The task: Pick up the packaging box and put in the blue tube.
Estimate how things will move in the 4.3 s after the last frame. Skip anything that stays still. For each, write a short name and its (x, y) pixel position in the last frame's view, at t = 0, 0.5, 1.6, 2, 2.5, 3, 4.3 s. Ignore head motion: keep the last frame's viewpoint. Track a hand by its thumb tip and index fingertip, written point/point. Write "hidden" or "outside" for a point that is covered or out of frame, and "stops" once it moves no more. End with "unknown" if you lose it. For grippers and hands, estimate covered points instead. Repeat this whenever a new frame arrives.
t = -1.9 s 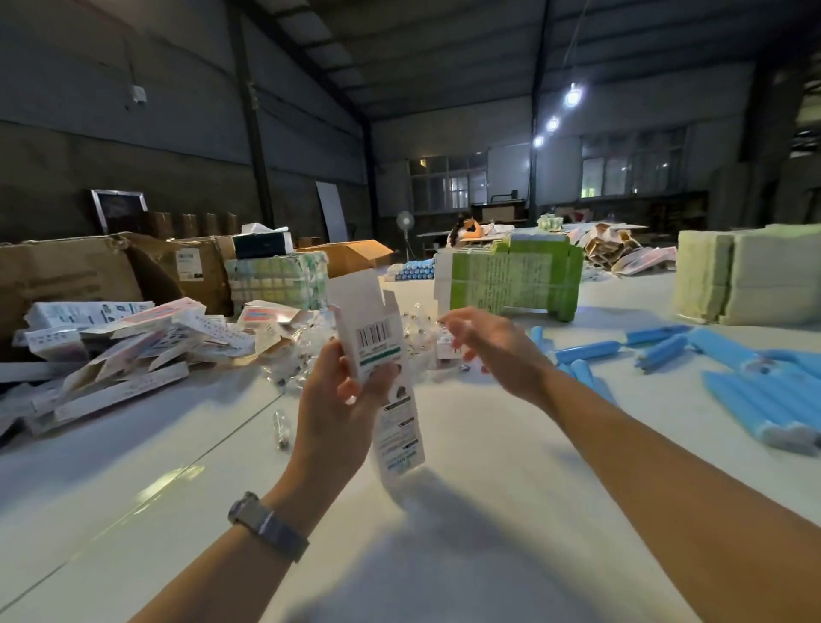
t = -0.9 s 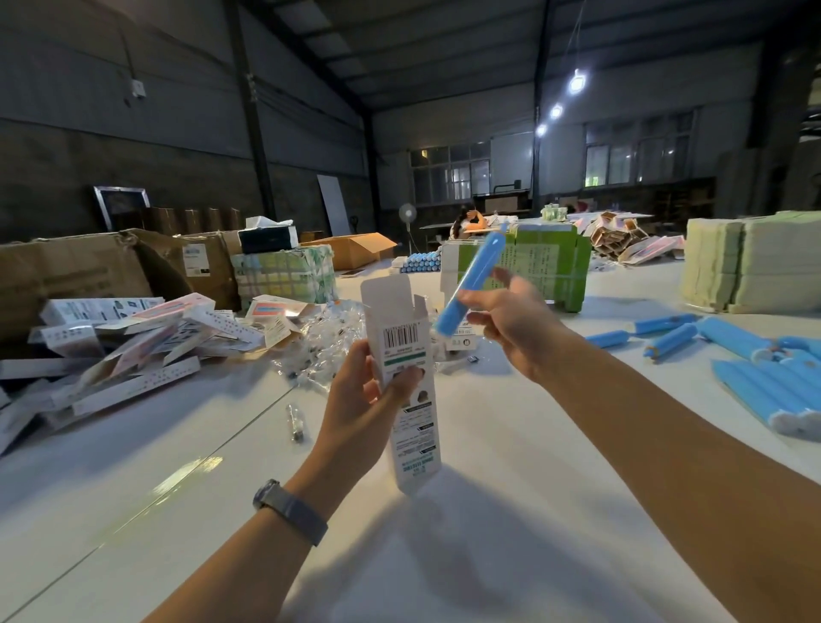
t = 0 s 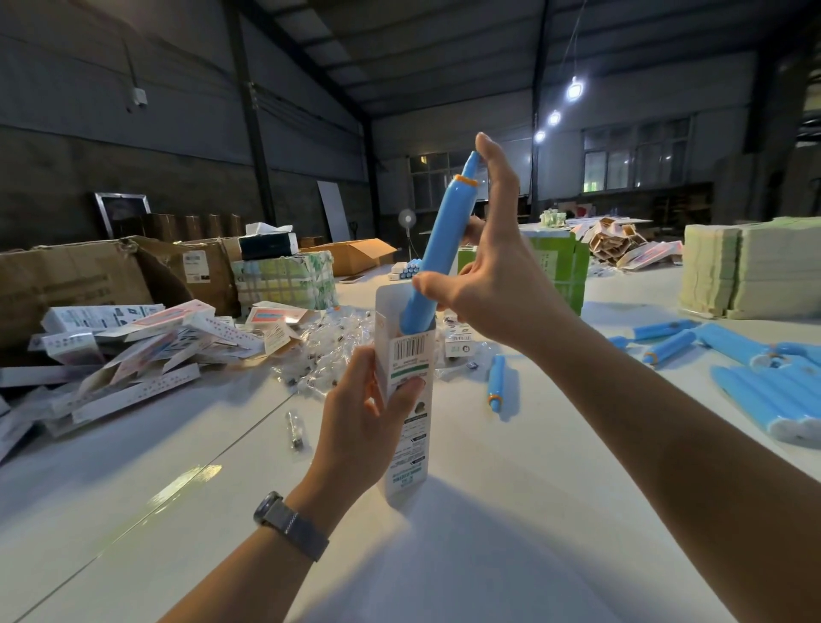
white and pink toothbrush box: (407, 396) (398, 395) (266, 329) (286, 334) (383, 392) (390, 379) (386, 395)
brush head in clear wrapper: hidden hidden hidden (364, 400) (435, 282) (398, 246) hidden
left hand: (417, 376)/(402, 368) (405, 374)/(393, 369) (285, 327)/(247, 320) (305, 336)/(276, 334) (388, 368)/(376, 357) (399, 372)/(380, 360) (394, 367)/(377, 351)
right hand: (412, 279)/(472, 143) (389, 307)/(402, 306) (330, 434)/(311, 421) (376, 414)/(361, 388) (431, 296)/(439, 238) (403, 270)/(408, 195) (380, 337)/(369, 334)

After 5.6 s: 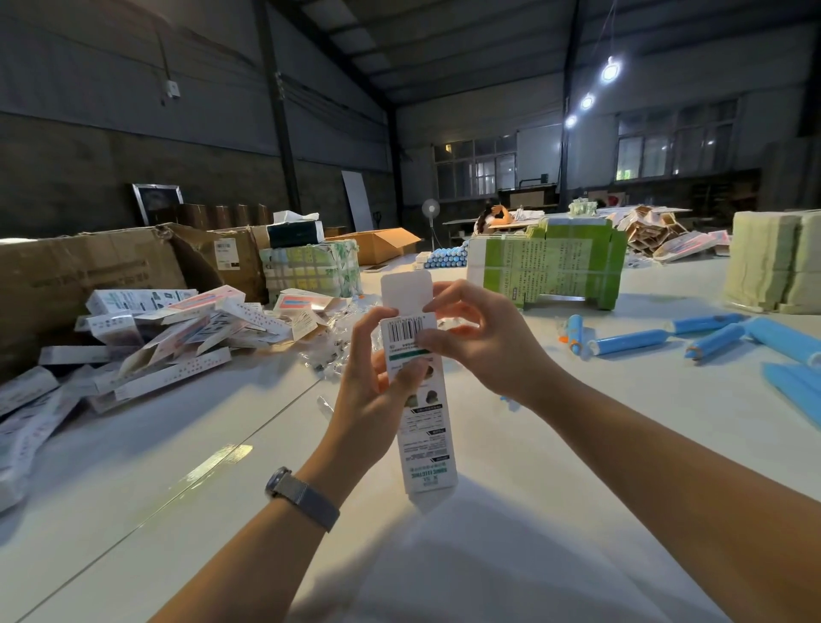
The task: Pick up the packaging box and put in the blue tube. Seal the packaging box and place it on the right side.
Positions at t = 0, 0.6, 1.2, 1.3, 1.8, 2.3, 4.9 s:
left hand: (423, 357)/(402, 315) (422, 356)/(397, 315) (401, 332)/(400, 318) (393, 330)/(398, 320) (399, 339)/(397, 308) (404, 339)/(405, 307) unknown
right hand: (413, 333)/(428, 317) (417, 324)/(415, 316) (411, 328)/(415, 323) (405, 329)/(411, 327) (408, 313)/(413, 318) (413, 307)/(427, 321) unknown

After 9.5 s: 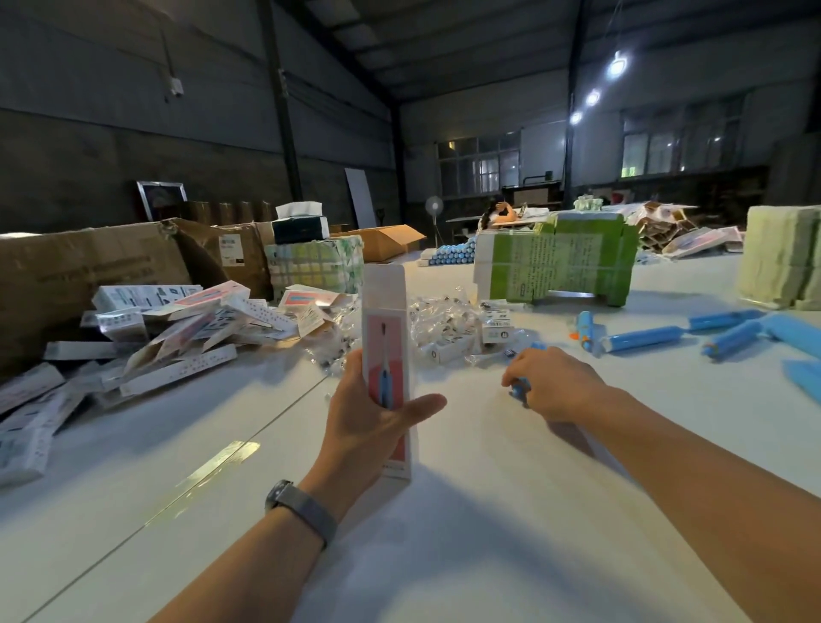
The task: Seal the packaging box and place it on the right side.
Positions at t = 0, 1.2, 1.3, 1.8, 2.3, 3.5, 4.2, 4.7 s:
white and pink toothbrush box: (387, 379) (393, 354) (393, 353) (365, 339) (273, 330) (363, 354) (368, 355) (386, 385)
blue tube with orange ring: (522, 380) (435, 279) (429, 291) hidden hidden hidden hidden hidden
left hand: (444, 398)/(394, 350) (413, 379)/(381, 352) (405, 375)/(384, 354) (380, 360)/(348, 352) (303, 334)/(257, 342) (386, 368)/(348, 352) (393, 363)/(353, 346) (370, 335)/(360, 310)
right hand: (520, 391)/(498, 380) (445, 237)/(466, 198) (435, 257)/(453, 229) (403, 335)/(395, 305) (339, 427)/(330, 422) (397, 274)/(403, 265) (388, 317)/(380, 291) (393, 328)/(398, 274)

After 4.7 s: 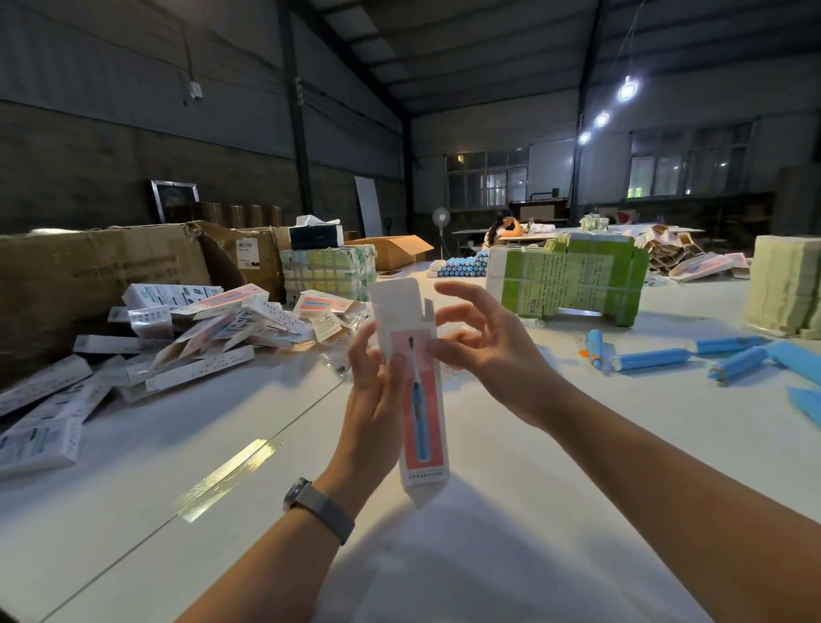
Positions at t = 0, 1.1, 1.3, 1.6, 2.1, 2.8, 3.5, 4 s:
white and pink toothbrush box: (416, 392) (443, 401) (442, 400) (440, 407) (447, 409) stops
left hand: (402, 344)/(392, 320) (423, 357)/(415, 321) (419, 356)/(411, 325) (414, 355)/(405, 326) (423, 360)/(421, 327) (426, 364)/(419, 320) (431, 362)/(427, 306) (432, 358)/(428, 302)
right hand: (426, 338)/(431, 288) (451, 347)/(441, 323) (447, 346)/(449, 313) (445, 344)/(435, 323) (438, 335)/(443, 328) (434, 326)/(432, 325) (442, 315)/(443, 327) (436, 318)/(447, 328)

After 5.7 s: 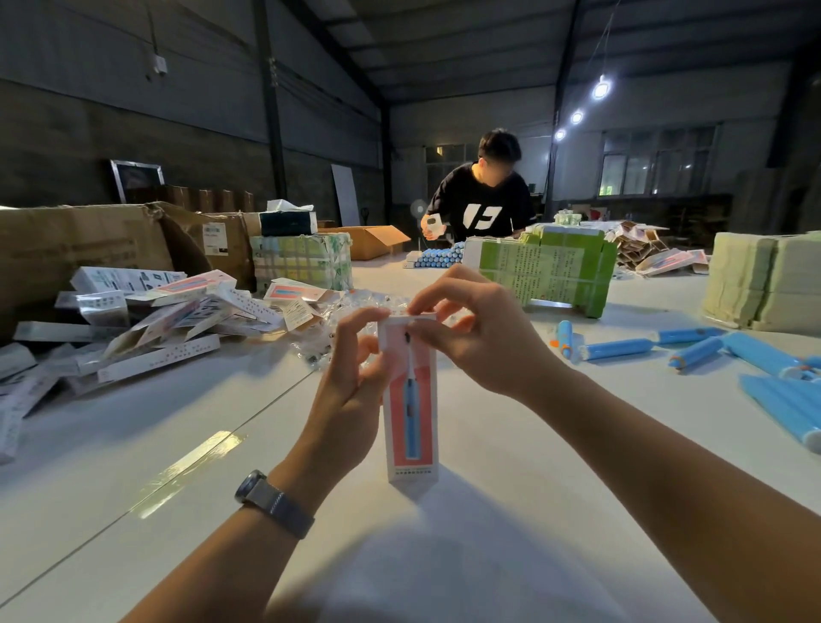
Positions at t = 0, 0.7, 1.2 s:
white and pink toothbrush box: (410, 398) (442, 383) hidden
left hand: (393, 344)/(394, 316) (404, 369)/(388, 308) unknown
right hand: (407, 324)/(408, 314) (425, 327)/(432, 276) unknown

